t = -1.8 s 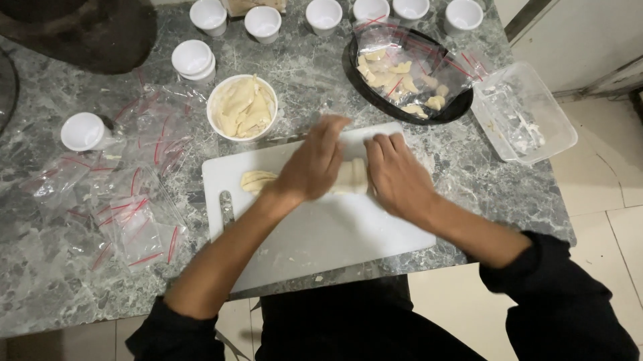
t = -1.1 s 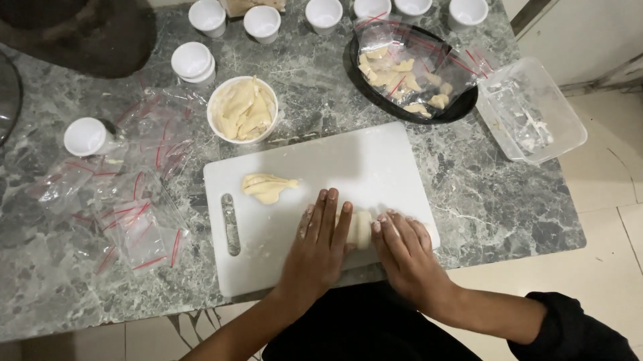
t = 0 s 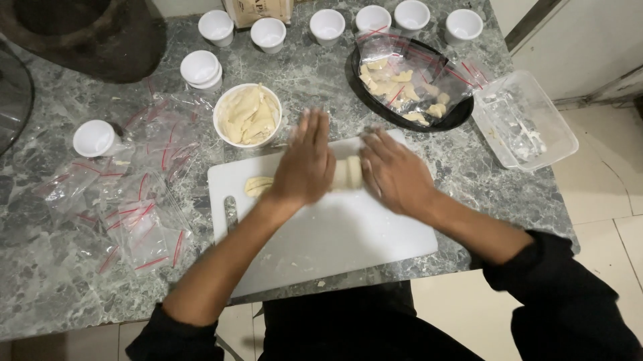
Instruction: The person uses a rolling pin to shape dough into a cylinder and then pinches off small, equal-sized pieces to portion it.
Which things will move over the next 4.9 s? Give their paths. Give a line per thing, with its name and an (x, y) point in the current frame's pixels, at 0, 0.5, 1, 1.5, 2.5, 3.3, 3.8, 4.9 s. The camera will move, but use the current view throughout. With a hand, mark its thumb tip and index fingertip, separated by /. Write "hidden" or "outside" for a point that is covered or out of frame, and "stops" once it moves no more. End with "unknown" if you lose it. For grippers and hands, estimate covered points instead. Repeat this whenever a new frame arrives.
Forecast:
white plastic rolling pin (pestle): (355, 172) (360, 214) (351, 174) (351, 178) (352, 191) (351, 186) (358, 217) (352, 207)
left hand: (329, 146)/(324, 112) (351, 226)/(336, 184) (329, 157)/(319, 117) (328, 165)/(322, 129) (333, 185)/(327, 155) (328, 181)/(319, 145) (350, 238)/(331, 196) (331, 219)/(320, 179)
right hand: (365, 162)/(363, 151) (376, 228)/(366, 202) (362, 170)/(357, 154) (360, 180)/(360, 158) (365, 193)/(358, 176) (359, 186)/(351, 159) (376, 238)/(367, 210) (362, 222)/(356, 189)

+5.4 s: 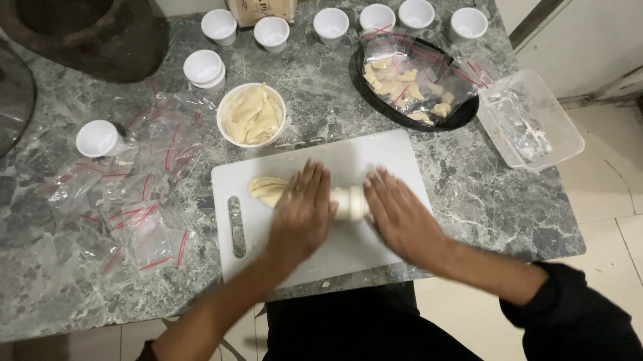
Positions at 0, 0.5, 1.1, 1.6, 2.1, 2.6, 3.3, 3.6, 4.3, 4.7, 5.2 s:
white plastic rolling pin (pestle): (357, 204) (351, 163) (356, 212) (349, 167) (354, 175) (349, 177) (355, 173) (357, 173) (355, 174) (353, 172) (319, 120)
small piece of dough: hidden (332, 180) hidden hidden (339, 188) (336, 190) (340, 193) (340, 194) (338, 200) (340, 205) (342, 197)
left hand: (335, 202)/(328, 173) (323, 137)/(318, 98) (342, 225)/(329, 184) (333, 179)/(336, 146) (317, 165)/(327, 164) (321, 166)/(326, 173) (324, 174)/(326, 170) (324, 173)/(326, 172) (322, 172)/(324, 172) (305, 157)/(318, 168) (277, 141)/(271, 127)
right hand: (367, 215)/(363, 183) (358, 153)/(355, 129) (374, 228)/(365, 198) (357, 173)/(358, 158) (367, 156)/(361, 149) (341, 202)/(329, 174) (341, 202)/(341, 206) (346, 207)/(340, 212) (341, 203)/(340, 208) (345, 219)/(342, 224) (345, 200)/(338, 196)

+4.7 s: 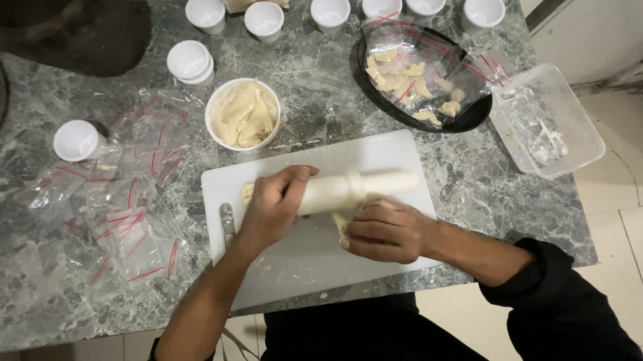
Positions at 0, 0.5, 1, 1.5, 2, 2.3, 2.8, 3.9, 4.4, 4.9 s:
white plastic rolling pin (pestle): (356, 188) (318, 129) (313, 124) (321, 120) stops
small piece of dough: (342, 227) (344, 214) (346, 203) (346, 203) (346, 203) (346, 203) (346, 203) (346, 203) (343, 203) (337, 196)
left hand: (303, 171)/(318, 180) (273, 152)/(266, 135) (289, 151)/(277, 127) (300, 148)/(289, 122) (287, 151)/(278, 121) (283, 152)/(273, 122) (266, 149)/(255, 121) (249, 141)/(235, 117) stops
right hand: (346, 240)/(343, 245) (347, 213)/(339, 210) (352, 197)/(343, 178) (376, 186)/(373, 179) (508, 87)/(532, 84) (504, 89)/(509, 86) (519, 82)/(517, 75) (358, 198)/(352, 194) (341, 206)/(334, 192) (345, 212)/(342, 208)

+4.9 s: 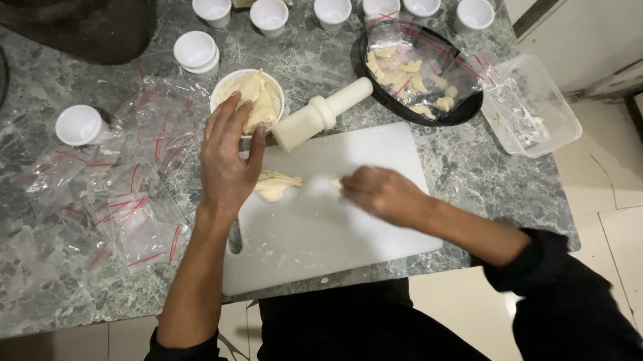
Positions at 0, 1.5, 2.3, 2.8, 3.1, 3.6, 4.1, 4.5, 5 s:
small piece of dough: (340, 185) (335, 164) (363, 143) (298, 253) (306, 242) (316, 257) (383, 177) (395, 184) (385, 199)
right hand: (348, 199)/(345, 195) (361, 176)/(355, 173) (362, 148)/(359, 141) (309, 260)/(299, 258) (317, 242)/(307, 243) (321, 265)/(321, 263) (389, 190)/(383, 187) (403, 194)/(395, 189) (394, 196)/(380, 182)

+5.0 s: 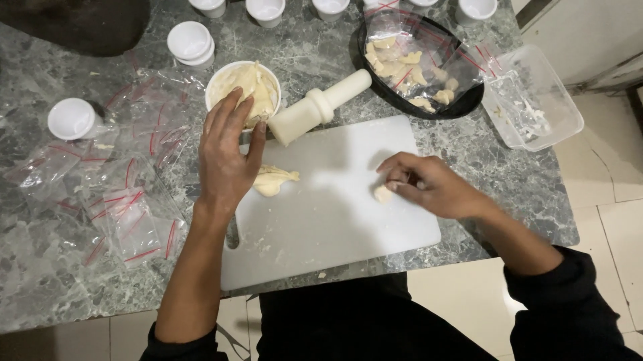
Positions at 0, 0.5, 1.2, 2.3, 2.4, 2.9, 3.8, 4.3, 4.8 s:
small piece of dough: (383, 193) (393, 159) (365, 196) (362, 196) (361, 199) (349, 194) (344, 193) stops
left hand: (262, 122)/(252, 99) (262, 121)/(252, 99) (262, 122)/(252, 98) (261, 122)/(253, 99) (261, 123)/(253, 100) (265, 124)/(255, 101) (259, 123)/(251, 98) (261, 123)/(252, 100) (192, 100)/(182, 78)
right hand: (391, 190)/(378, 175) (405, 159)/(397, 153) (376, 204)/(373, 204) (370, 203)/(365, 198) (367, 207)/(361, 198) (352, 183)/(353, 180) (365, 199)/(354, 201) (345, 193)/(338, 189) (351, 200)/(339, 190)

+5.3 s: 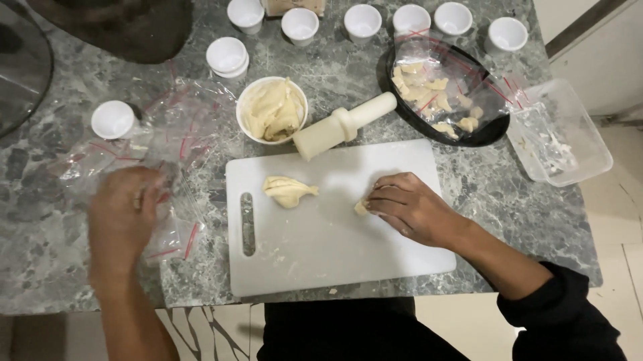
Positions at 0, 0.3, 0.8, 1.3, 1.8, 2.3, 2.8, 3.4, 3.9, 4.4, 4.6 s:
left hand: (156, 185)/(159, 179) (169, 174)/(173, 167) (184, 159)/(178, 159) (346, 188)/(344, 193) (350, 198)/(336, 165) (356, 208)/(349, 165) (357, 199)/(353, 171) (350, 192)/(350, 169) (359, 223)/(360, 175) (354, 213)/(354, 181) (353, 218)/(354, 179)
right hand: (376, 214)/(365, 206) (380, 213)/(376, 203) (384, 207)/(375, 194) (344, 228)/(364, 158) (345, 206)/(351, 169) (352, 201)/(353, 160) (352, 207)/(352, 186) (356, 211)/(359, 204) (358, 206)/(363, 210) (362, 205)/(361, 204) (364, 204)/(361, 198)

